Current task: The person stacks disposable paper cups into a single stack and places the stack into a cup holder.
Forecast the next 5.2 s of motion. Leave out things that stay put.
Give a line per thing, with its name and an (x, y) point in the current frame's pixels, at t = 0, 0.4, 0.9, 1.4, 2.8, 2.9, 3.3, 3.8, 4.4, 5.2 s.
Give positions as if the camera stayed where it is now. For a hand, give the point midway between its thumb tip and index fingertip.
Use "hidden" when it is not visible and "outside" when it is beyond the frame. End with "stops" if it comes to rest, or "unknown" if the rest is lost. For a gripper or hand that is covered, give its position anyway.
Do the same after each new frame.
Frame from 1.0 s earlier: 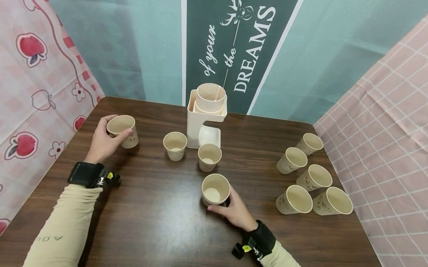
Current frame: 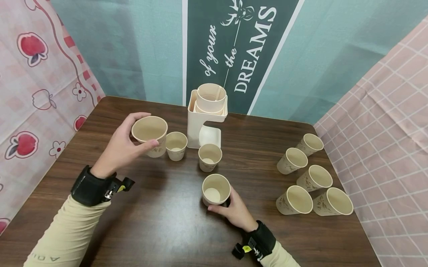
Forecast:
beige paper cup: (151, 135) (171, 147) (192, 160) (213, 172) (217, 185) (217, 186) stops
left hand: (156, 128) (177, 143) (199, 159) (219, 173) (224, 185) (223, 187) (223, 190) (222, 190) (221, 181) (182, 130)

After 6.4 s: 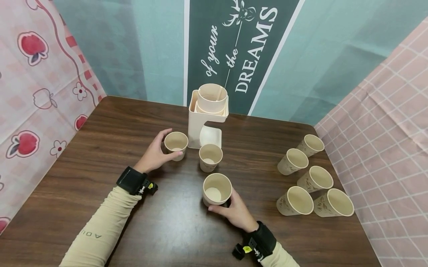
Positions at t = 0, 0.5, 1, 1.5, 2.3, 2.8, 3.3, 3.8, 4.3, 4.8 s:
beige paper cup: (177, 145) (176, 145) (176, 145) (176, 143) (187, 147) (197, 153) (209, 159) (218, 167) (221, 175) (221, 180)
left hand: (178, 141) (180, 141) (179, 141) (180, 140) (191, 143) (203, 150) (215, 157) (226, 165) (228, 173) (228, 179)

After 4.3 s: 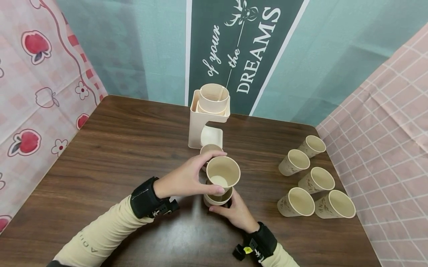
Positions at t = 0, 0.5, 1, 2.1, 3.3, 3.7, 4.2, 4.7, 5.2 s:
beige paper cup: (222, 175) (222, 181) (222, 185) (220, 188) stops
left hand: (229, 174) (230, 179) (230, 185) (226, 188) (225, 190) (225, 190) (224, 182) (215, 150) (214, 149)

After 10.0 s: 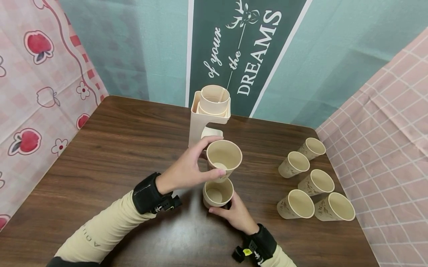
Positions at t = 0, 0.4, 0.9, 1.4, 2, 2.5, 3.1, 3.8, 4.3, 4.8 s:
beige paper cup: (223, 159) (225, 166) (224, 173) (224, 178) (222, 183) (221, 185) (220, 186) (219, 188) stops
left hand: (227, 156) (229, 163) (229, 171) (228, 176) (228, 181) (227, 183) (226, 185) (225, 188) stops

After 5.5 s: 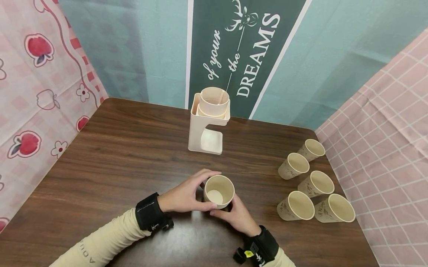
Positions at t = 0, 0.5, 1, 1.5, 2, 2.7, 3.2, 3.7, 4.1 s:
beige paper cup: (296, 206) (296, 206) (296, 206) (296, 206) (296, 206) (294, 206) (292, 205) (289, 202) (290, 195)
right hand: (217, 198) (230, 203) (272, 204) (322, 198) (314, 201) (304, 202) (301, 201) (298, 199) (299, 192)

